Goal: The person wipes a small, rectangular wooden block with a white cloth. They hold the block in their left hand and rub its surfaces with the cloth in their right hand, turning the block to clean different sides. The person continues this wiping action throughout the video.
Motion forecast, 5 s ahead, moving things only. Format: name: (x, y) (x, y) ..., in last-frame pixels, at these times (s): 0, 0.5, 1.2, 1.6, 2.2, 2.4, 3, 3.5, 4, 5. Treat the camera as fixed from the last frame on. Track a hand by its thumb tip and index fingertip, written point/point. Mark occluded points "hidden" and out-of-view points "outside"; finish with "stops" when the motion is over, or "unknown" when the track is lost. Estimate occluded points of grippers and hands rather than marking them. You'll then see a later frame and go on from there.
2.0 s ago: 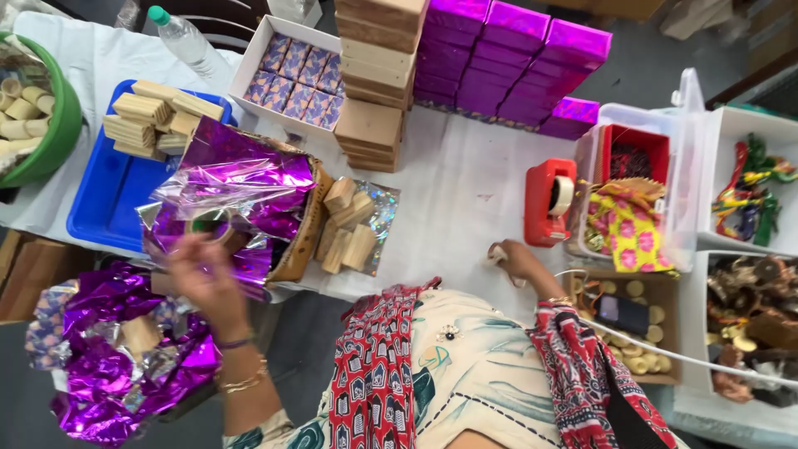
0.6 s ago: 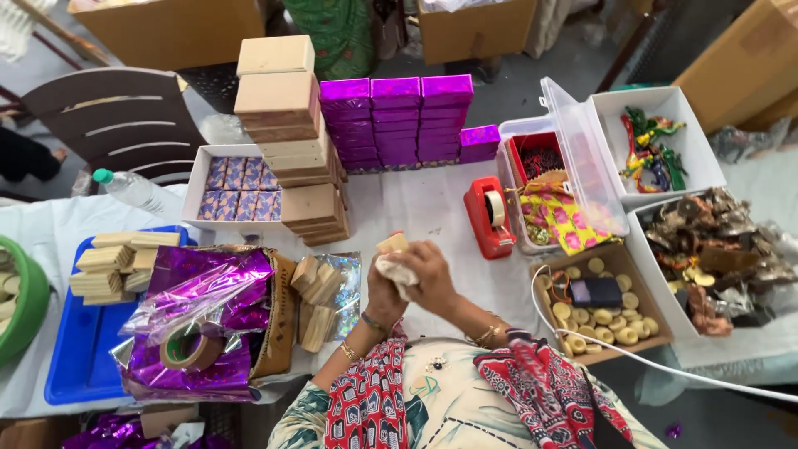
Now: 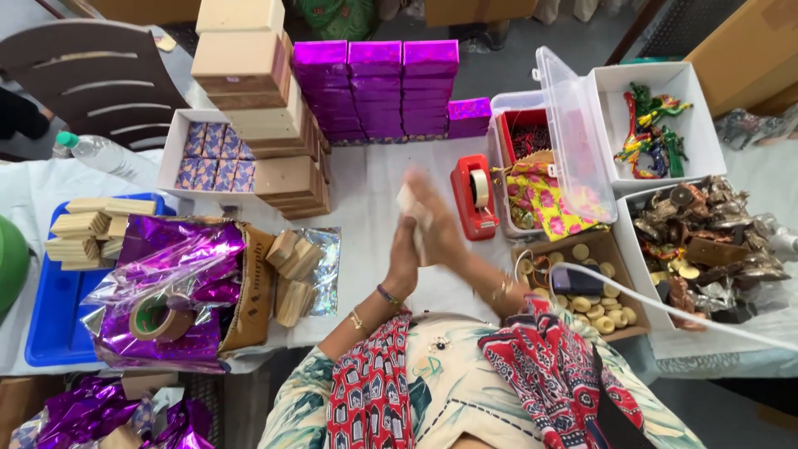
small rectangular wooden block: (421, 239) (407, 239) (430, 230) (427, 223) (402, 231) (408, 241) (409, 226) (398, 219) (420, 256) (422, 259)
white cloth: (413, 207) (396, 206) (418, 193) (421, 177) (400, 202) (405, 222) (418, 243) (410, 232) (412, 225) (434, 223)
left hand: (408, 220)/(419, 204) (392, 231)/(403, 217) (400, 210)/(416, 198) (394, 209)/(414, 197) (372, 215)/(396, 201) (382, 222)/(408, 210) (371, 216)/(406, 198) (366, 216)/(393, 193) (394, 228)/(412, 212) (440, 258)/(437, 245)
right hand: (415, 208)/(415, 178) (411, 250)/(400, 227) (421, 197)/(418, 191) (417, 188)/(411, 180) (415, 222)/(405, 194) (412, 236)/(401, 222) (412, 251)/(414, 239) (401, 244)/(404, 234) (407, 235)/(408, 226) (422, 219)/(423, 217)

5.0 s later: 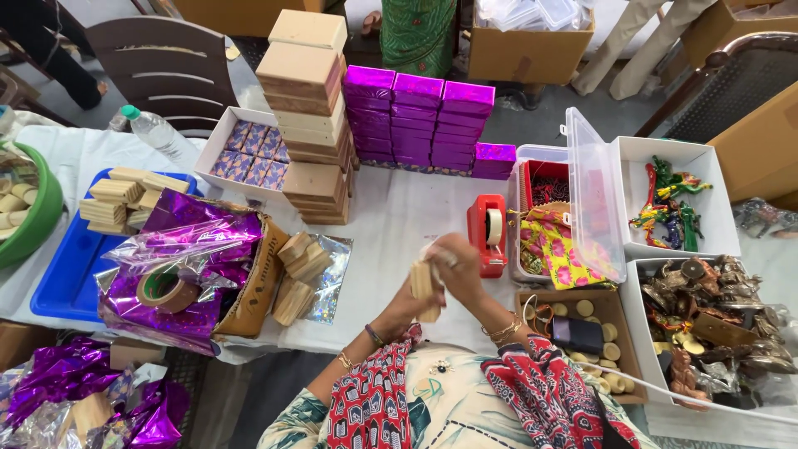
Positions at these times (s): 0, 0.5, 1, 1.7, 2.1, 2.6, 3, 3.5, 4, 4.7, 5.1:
small rectangular wooden block: (424, 291) (404, 243) (405, 239) (390, 236) (395, 231) (392, 232) (394, 239) (391, 234) (394, 236) (413, 271) (419, 279)
white cloth: (441, 257) (419, 249) (421, 252) (404, 255) (409, 248) (406, 254) (407, 250) (406, 255) (405, 249) (415, 239) (418, 235)
left hand: (441, 292)/(441, 280) (383, 242)/(413, 226) (395, 244)/(400, 224) (383, 231)/(391, 217) (382, 232)/(388, 208) (371, 236)/(381, 211) (381, 243)/(391, 218) (372, 237)/(381, 210) (381, 244)/(393, 217) (387, 254)/(405, 229) (395, 263)/(409, 232)
right hand: (431, 251)/(433, 249) (419, 262)/(423, 229) (418, 260)/(420, 230) (406, 274)/(408, 239) (412, 264)/(414, 227) (405, 274)/(412, 234) (409, 273)/(415, 235) (408, 278)/(411, 237) (411, 269)/(413, 235) (414, 253)/(418, 239) (412, 241)/(421, 233)

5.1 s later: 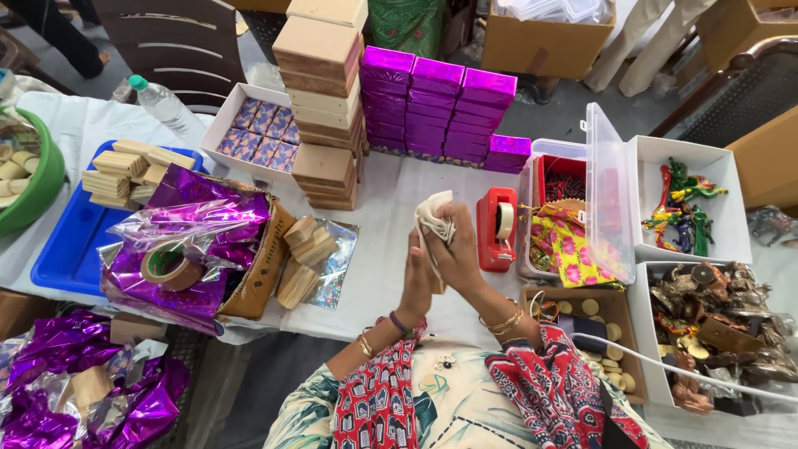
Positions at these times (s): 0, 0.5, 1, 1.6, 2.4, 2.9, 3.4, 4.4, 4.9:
small rectangular wooden block: (433, 266) (437, 257) (456, 250) (410, 228) (369, 220) (367, 201) (374, 200) (386, 219) (400, 236)
white cloth: (434, 221) (446, 228) (477, 229) (428, 234) (388, 207) (385, 220) (385, 225) (397, 226) (410, 216)
left hand: (410, 248)/(424, 217) (417, 246)/(431, 220) (458, 244)/(453, 227) (409, 221)/(415, 212) (360, 204)/(369, 194) (359, 187)/(367, 179) (364, 187)/(373, 180) (370, 204)/(381, 195) (392, 219)/(417, 226)
right hand: (427, 227)/(437, 219) (440, 235)/(449, 228) (477, 223)/(483, 214) (426, 231)/(434, 219) (382, 199)/(392, 187) (386, 213)/(393, 192) (380, 222)/(393, 196) (382, 228)/(398, 208) (409, 205)/(409, 199)

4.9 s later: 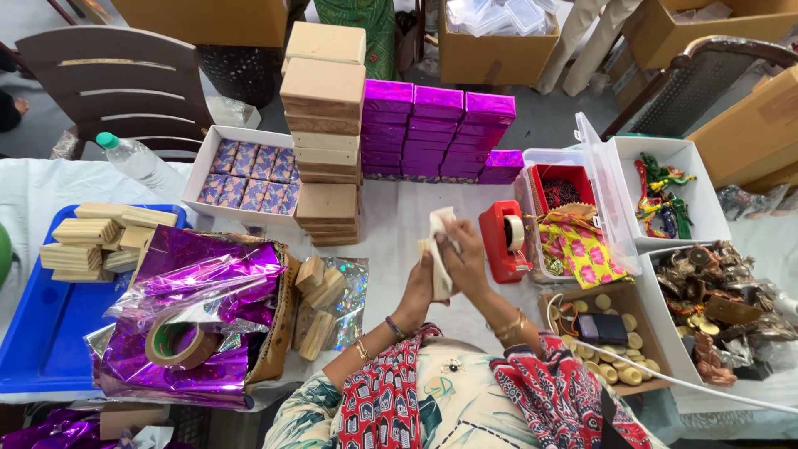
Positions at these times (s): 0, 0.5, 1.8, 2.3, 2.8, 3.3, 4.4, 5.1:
small rectangular wooden block: (431, 267) (428, 268) (423, 268) (422, 267) (412, 242) (410, 237) (423, 263) (420, 234)
white cloth: (441, 246) (434, 232) (428, 248) (426, 242) (426, 238) (424, 257) (426, 230) (430, 245)
left hand: (423, 252)/(443, 253) (408, 253)/(430, 245) (400, 249)/(424, 242) (404, 249)/(427, 245) (397, 230)/(423, 222) (393, 231)/(415, 218) (403, 248)/(428, 238) (396, 237)/(415, 208)
right hand: (440, 235)/(436, 228) (431, 237)/(429, 219) (424, 246)/(431, 237) (425, 233)/(426, 229) (428, 242)/(427, 238) (419, 265)/(420, 259) (426, 231)/(424, 224) (416, 265)/(415, 256)

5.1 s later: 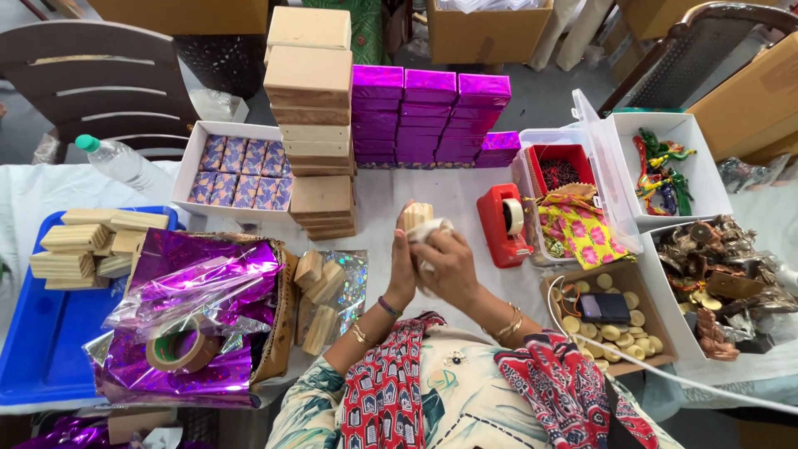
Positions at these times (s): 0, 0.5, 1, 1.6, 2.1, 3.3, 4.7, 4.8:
small rectangular wooden block: (418, 227) (417, 234) (419, 243) (423, 232) (421, 228) (424, 231) (421, 249) (410, 244)
white cloth: (428, 238) (423, 234) (428, 235) (439, 224) (439, 238) (439, 263) (432, 253) (425, 255)
left hand: (393, 231)/(411, 201) (393, 238)/(415, 217) (401, 236)/(426, 223) (424, 224)/(423, 209) (426, 228)/(413, 203) (418, 230)/(412, 210) (410, 241)/(418, 228) (402, 239)/(412, 226)
right hand: (415, 259)/(413, 250) (410, 251)/(410, 244) (412, 254)/(414, 245) (445, 214)/(446, 193) (444, 233)/(443, 207) (437, 239)/(431, 224) (438, 242)/(430, 215) (423, 265)/(426, 225)

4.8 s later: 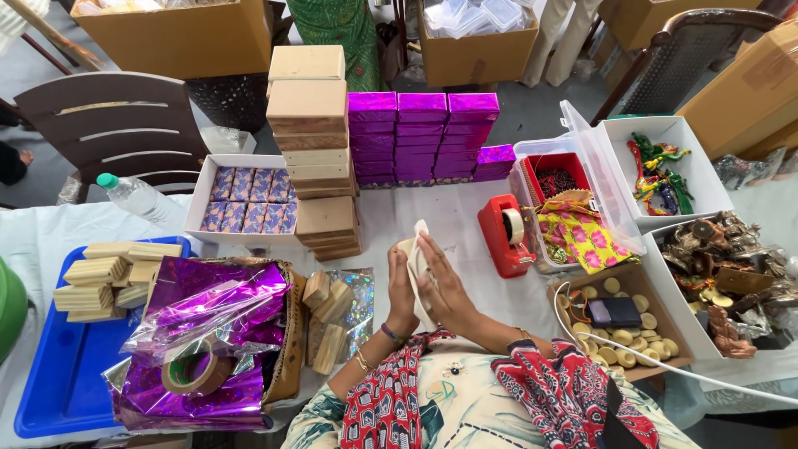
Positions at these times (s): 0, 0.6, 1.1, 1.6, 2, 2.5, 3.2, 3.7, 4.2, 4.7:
small rectangular wooden block: (408, 259) (421, 269) (407, 255) (417, 249) (421, 246) (409, 244) (443, 272) (440, 272) (440, 267) (445, 274)
white cloth: (420, 268) (430, 250) (420, 253) (445, 254) (450, 226) (413, 241) (453, 212) (451, 220) stops
left hand: (400, 254)/(410, 242) (415, 261)/(405, 236) (394, 247)/(395, 224) (411, 249)/(394, 243) (422, 247)/(424, 229) (397, 242)/(398, 222) (433, 264)/(428, 239) (435, 265)/(422, 238) (438, 262)/(421, 233) (439, 267)/(426, 237)
right hand: (419, 278)/(421, 239) (429, 255)/(428, 234) (425, 255)/(422, 228) (445, 239)/(428, 237) (458, 249)/(451, 235) (416, 281)/(408, 254) (454, 224)/(457, 196) (446, 220)/(452, 189) (453, 223)/(443, 210) (455, 223)/(451, 207)

